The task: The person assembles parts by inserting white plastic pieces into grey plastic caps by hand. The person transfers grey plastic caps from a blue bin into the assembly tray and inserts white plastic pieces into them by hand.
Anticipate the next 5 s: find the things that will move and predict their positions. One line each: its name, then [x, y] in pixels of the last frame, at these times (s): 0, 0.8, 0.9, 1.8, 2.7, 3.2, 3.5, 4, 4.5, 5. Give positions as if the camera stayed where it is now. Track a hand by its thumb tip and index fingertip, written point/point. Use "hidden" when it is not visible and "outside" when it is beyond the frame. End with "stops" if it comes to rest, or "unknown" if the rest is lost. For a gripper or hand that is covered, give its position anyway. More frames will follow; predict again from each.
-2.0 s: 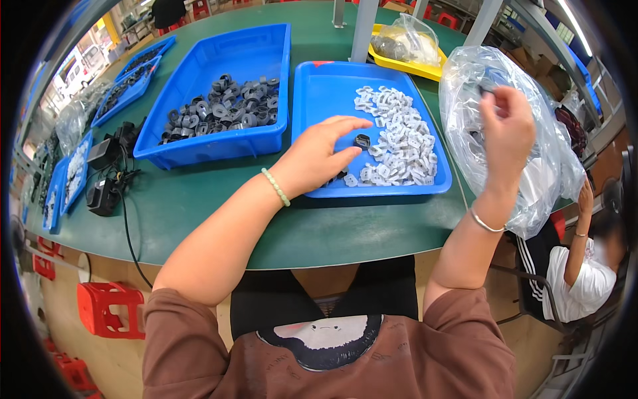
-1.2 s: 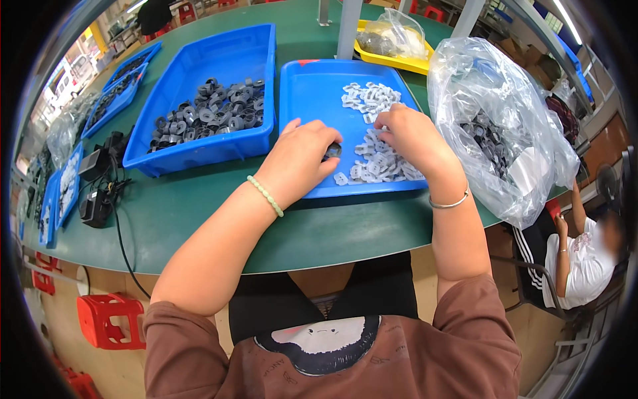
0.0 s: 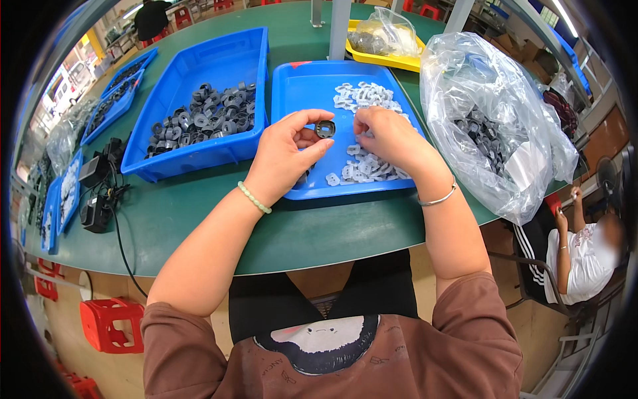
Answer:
white plastic insert: [367, 132] [342, 113] [342, 113] [325, 127] [324, 123] [326, 125] [327, 126] hidden hidden hidden
left hand: [330, 145]/[330, 120] [329, 140]/[329, 118] [330, 140]/[329, 118] [331, 141]/[326, 120] [326, 127]/[326, 113] [323, 128]/[324, 117] [322, 126]/[327, 115] [324, 127]/[329, 116] [326, 129]/[330, 117] [315, 124]/[324, 106]
right hand: [360, 139]/[362, 129] [349, 120]/[344, 110] [348, 120]/[343, 110] [334, 121]/[338, 126] [337, 117]/[334, 118] [335, 127]/[330, 125] [340, 123]/[336, 120] [334, 130]/[336, 124] [335, 130]/[340, 119] [322, 140]/[335, 121]

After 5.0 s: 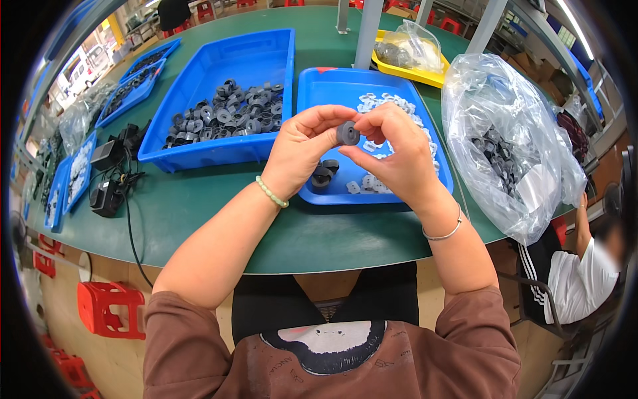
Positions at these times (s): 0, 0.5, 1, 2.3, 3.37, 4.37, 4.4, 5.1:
grey plastic cap: [348, 134] [460, 89] hidden hidden hidden hidden hidden hidden
grey plastic cap: hidden hidden [334, 167] [352, 133] [346, 137] [354, 133] [354, 133] [362, 130]
left hand: [342, 131]/[353, 114] [356, 141]/[363, 125] [334, 166]/[336, 155] [353, 147]/[356, 123] [353, 140]/[355, 129] [349, 136]/[353, 124] [349, 135]/[353, 121] [354, 143]/[357, 126]
right hand: [348, 148]/[363, 131] [458, 99]/[465, 85] [387, 139]/[382, 127] [361, 133]/[362, 125] [365, 130]/[359, 126] [363, 131]/[362, 123] stops

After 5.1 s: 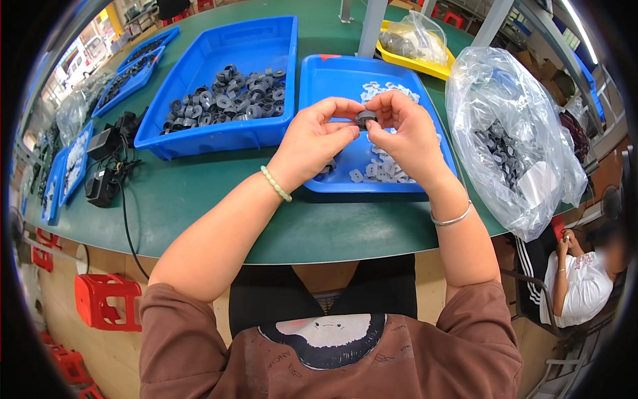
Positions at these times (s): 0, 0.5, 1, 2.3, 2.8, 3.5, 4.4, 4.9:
grey plastic cap: [366, 119] [355, 121] [505, 112] hidden hidden hidden hidden hidden
left hand: [357, 132]/[360, 114] [353, 116]/[361, 106] [339, 151]/[343, 132] [359, 140]/[355, 115] [358, 139]/[350, 116] [354, 117]/[358, 106] [351, 123]/[357, 118] [352, 123]/[358, 113]
right hand: [367, 122]/[369, 109] [358, 135]/[367, 117] [497, 102]/[503, 96] [372, 118]/[371, 115] [360, 119]/[358, 121] [363, 117]/[363, 116] [363, 125]/[365, 120] [361, 125]/[368, 119]

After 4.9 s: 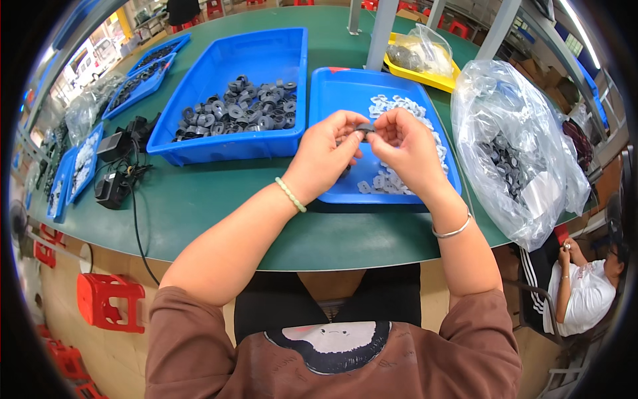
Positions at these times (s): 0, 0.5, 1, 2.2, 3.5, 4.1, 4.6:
grey plastic cap: [365, 131] [377, 129] [383, 135] hidden hidden hidden hidden
grey plastic cap: hidden hidden hidden [347, 120] [362, 131] [351, 123] [320, 256]
left hand: [362, 136]/[367, 125] [371, 137]/[378, 123] [373, 136]/[384, 122] [353, 122]/[356, 103] [373, 134]/[382, 124] [369, 113]/[379, 119] [399, 252]/[423, 124]
right hand: [370, 137]/[378, 131] [384, 137]/[387, 127] [383, 148]/[398, 135] [384, 170]/[382, 158] [397, 119]/[398, 109] [389, 122]/[388, 111] [389, 122]/[388, 112]

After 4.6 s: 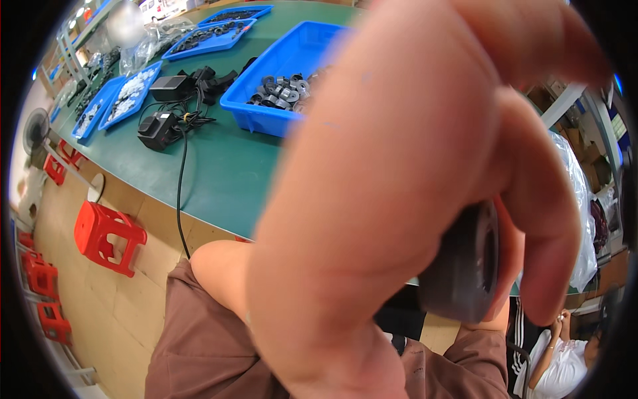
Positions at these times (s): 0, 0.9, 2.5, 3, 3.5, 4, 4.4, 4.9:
grey plastic cap: [461, 261] [451, 172] [433, 160] [434, 167] [434, 162] [431, 162] [433, 165] [443, 166]
left hand: [520, 266]/[553, 196] [482, 179]/[481, 155] [433, 175]/[440, 148] [432, 179]/[438, 157] [433, 169]/[438, 154] [437, 167]/[443, 157] [433, 167]/[440, 159] [433, 171]/[438, 159]
right hand: [461, 159]/[463, 150] [465, 158]/[464, 150] [457, 165]/[456, 157] [445, 171]/[445, 166] [441, 167]/[444, 163] [444, 166]/[442, 162] [444, 169]/[446, 163] [444, 174]/[451, 165]

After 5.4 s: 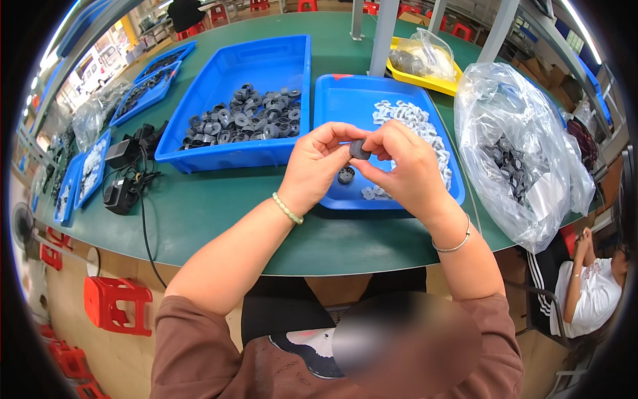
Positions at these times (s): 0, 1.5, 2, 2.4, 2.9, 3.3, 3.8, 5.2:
grey plastic cap: [346, 175] [357, 147] [361, 153] [358, 151] [358, 145] [353, 147] [357, 149] [361, 150]
white plastic insert: hidden [377, 145] [366, 150] [360, 151] [358, 144] hidden hidden hidden
left hand: [352, 146]/[362, 134] [365, 164]/[365, 140] [367, 167]/[367, 143] [361, 160]/[365, 141] [361, 150]/[363, 132] [360, 149]/[362, 136] [358, 146]/[365, 136] [353, 153]/[352, 122]
right hand: [361, 164]/[372, 147] [378, 147]/[385, 145] [372, 150]/[372, 144] [368, 149]/[370, 146] [371, 135]/[372, 138] [371, 138]/[370, 139] [373, 139]/[370, 135] [365, 155]/[362, 141]

